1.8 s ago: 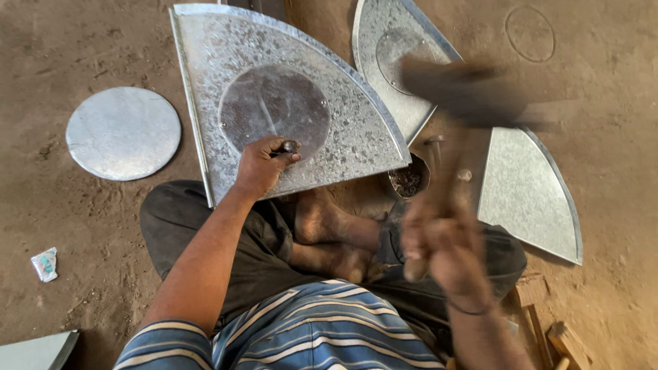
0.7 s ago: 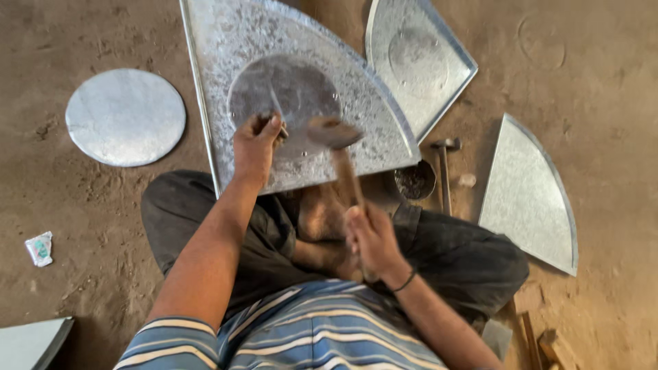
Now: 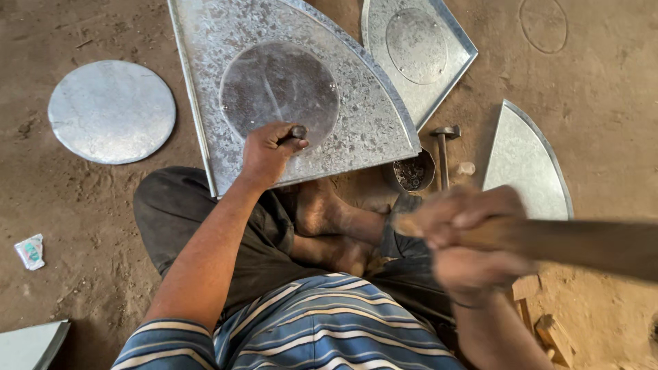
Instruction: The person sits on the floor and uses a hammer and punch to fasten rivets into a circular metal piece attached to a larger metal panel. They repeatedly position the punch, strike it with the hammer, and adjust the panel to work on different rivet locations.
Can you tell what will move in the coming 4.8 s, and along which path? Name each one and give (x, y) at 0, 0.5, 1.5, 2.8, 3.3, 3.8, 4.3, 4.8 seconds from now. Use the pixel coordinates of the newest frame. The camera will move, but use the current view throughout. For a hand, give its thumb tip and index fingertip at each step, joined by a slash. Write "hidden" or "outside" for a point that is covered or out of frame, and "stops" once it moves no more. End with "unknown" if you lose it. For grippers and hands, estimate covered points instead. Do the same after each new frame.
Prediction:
wooden-handled hammer: (576, 245) (534, 215) (376, 182) (353, 174) (391, 226) (353, 220) (409, 251) (352, 166)
small steel punch: (296, 135) (306, 135) (276, 107) (276, 107) (285, 129) (288, 130) (275, 170) hidden
left hand: (306, 145)/(302, 130) (316, 144)/(306, 130) (276, 95)/(270, 92) (279, 98)/(271, 99) (306, 141)/(283, 137) (309, 148)/(286, 141) (290, 171)/(281, 154) (278, 165)/(270, 166)
right hand: (498, 256)/(453, 225) (471, 249)/(433, 227) (368, 197)/(359, 215) (355, 198)/(351, 217) (387, 255)/(391, 261) (351, 235)/(362, 234) (428, 283)/(410, 277) (358, 187)/(357, 201)

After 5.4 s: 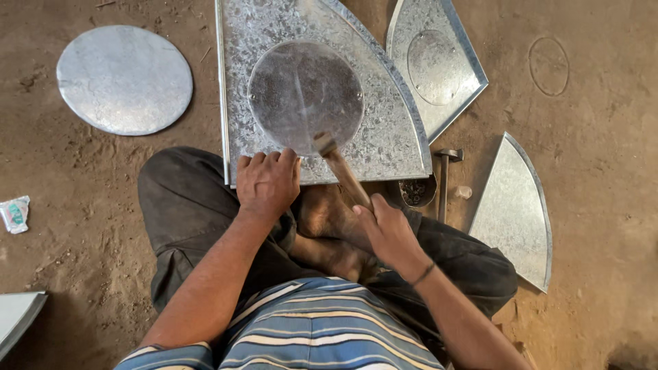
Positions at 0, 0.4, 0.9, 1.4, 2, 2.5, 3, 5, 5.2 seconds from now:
wooden-handled hammer: (353, 187) (350, 193) (374, 190) (391, 251) (375, 243) stops
small steel punch: hidden hidden hidden (305, 136) (295, 139) (288, 142) hidden hidden hidden
quarter-circle metal panel with dark riveted disc: (308, 98) (310, 97) (310, 98) (312, 95) (296, 96) (297, 96) (306, 98) hidden (323, 61)
left hand: (296, 160)/(286, 164) (295, 161)/(285, 162) (293, 161)/(283, 163) (325, 147)/(300, 143) (313, 150)/(287, 145) (312, 142)/(287, 145) (313, 145)/(295, 143) unknown
right hand: (356, 208)/(372, 213) (353, 215)/(357, 230) (368, 205)/(364, 217) (377, 273)/(379, 278) (399, 221)/(404, 227) (415, 182)/(413, 181) (451, 177)/(453, 179) (428, 199)/(427, 199) (426, 200)/(425, 198)

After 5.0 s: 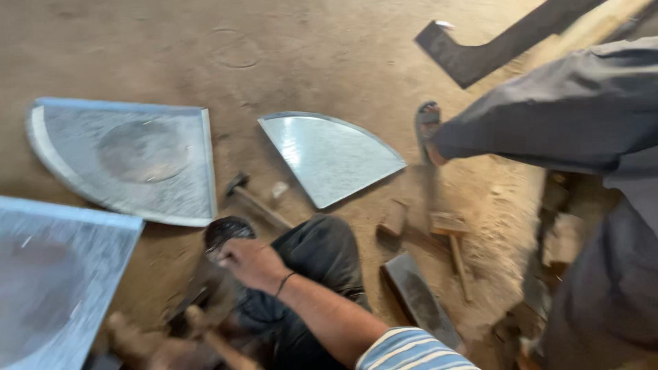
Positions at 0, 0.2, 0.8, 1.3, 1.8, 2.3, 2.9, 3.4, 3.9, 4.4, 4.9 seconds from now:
wooden-handled hammer: (218, 344) (218, 344) (218, 344) (218, 344) (218, 344) (218, 344) (218, 344) (218, 344) (238, 345) (221, 339) (232, 284)
quarter-circle metal panel with dark riveted disc: hidden outside (41, 325) (1, 360) outside outside outside outside outside outside outside
right hand: (224, 259)/(226, 258) (225, 260)/(226, 259) (182, 346)/(183, 343) (184, 310)/(190, 311) (214, 304)/(211, 303) outside outside (206, 347)/(208, 332) (217, 348)/(222, 333) (217, 343)/(214, 331) (252, 289)/(229, 282)

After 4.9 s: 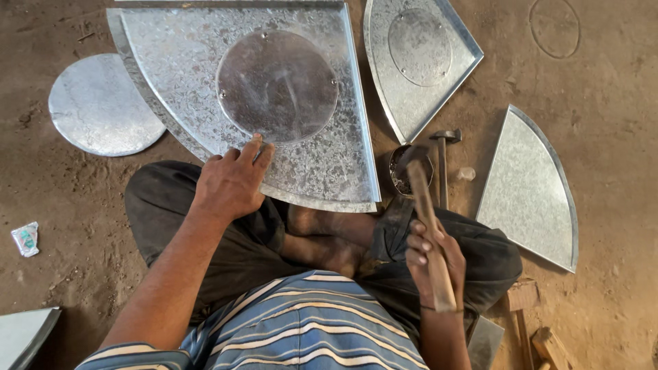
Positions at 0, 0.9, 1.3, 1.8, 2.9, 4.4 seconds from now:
wooden-handled hammer: (426, 214) (326, 167) (322, 176) (323, 184) (320, 200) (647, 275)
left hand: (254, 187)/(268, 144) (253, 184)/(272, 142) (255, 182)/(271, 144) (254, 178)/(271, 141) (199, 153)/(185, 140) (295, 129)/(294, 119)
right hand: (438, 234)/(420, 208) (333, 202)/(341, 167) (333, 207)/(342, 172) (330, 207)/(337, 177) (337, 218)/(345, 210) outside/(605, 271)

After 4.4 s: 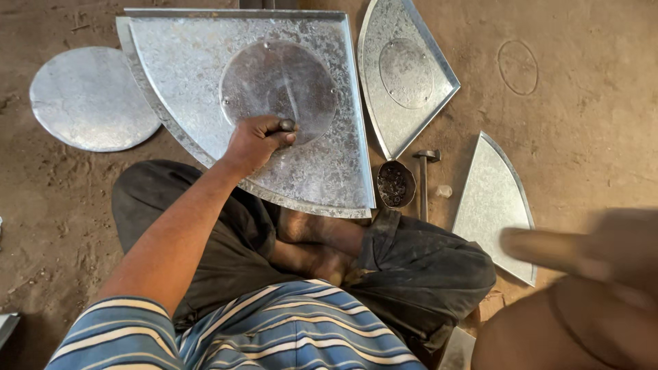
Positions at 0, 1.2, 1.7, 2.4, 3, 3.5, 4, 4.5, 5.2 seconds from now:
wooden-handled hammer: (617, 262) (313, 187) (318, 181) (311, 173) (346, 214) (535, 311) (578, 246) (568, 200) (499, 277)
small steel punch: (286, 127) (256, 118) (255, 118) (254, 117) (262, 128) stops
left hand: (294, 137)/(294, 127) (266, 133)/(266, 105) (267, 130)/(266, 105) (268, 131)/(265, 101) (270, 150)/(268, 99) stops
right hand: outside/(583, 262) (330, 186)/(349, 183) (337, 192)/(343, 212) (326, 190)/(334, 209) (343, 236)/(346, 247) (450, 263)/(426, 246) (572, 270)/(512, 250) (496, 214)/(460, 224) (385, 235)/(367, 226)

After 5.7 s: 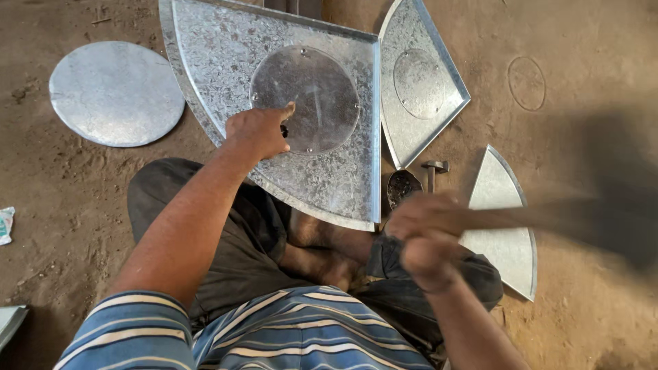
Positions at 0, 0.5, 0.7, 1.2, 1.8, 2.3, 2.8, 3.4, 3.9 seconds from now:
wooden-handled hammer: (514, 218) (360, 194) (353, 195) (410, 169) (348, 185) (343, 190) (365, 198) (599, 264) (446, 179)
small steel punch: (284, 131) (284, 131) (285, 129) (281, 128) (281, 130) (280, 127) (279, 120) (308, 135) (308, 139)
left hand: (286, 151)/(293, 105) (286, 150)/(293, 106) (284, 148)/(292, 103) (283, 149)/(292, 108) (281, 149)/(291, 108) (280, 147)/(291, 106) (290, 129)/(284, 106) (315, 146)/(313, 135) (321, 147)/(313, 135)
right hand: (430, 229)/(409, 220) (354, 226)/(352, 227) (362, 234)/(358, 248) (403, 205)/(381, 223) (354, 215)/(359, 222) (351, 215)/(348, 232) (353, 233)/(355, 241) (537, 289)/(478, 269) (430, 233)/(406, 240)

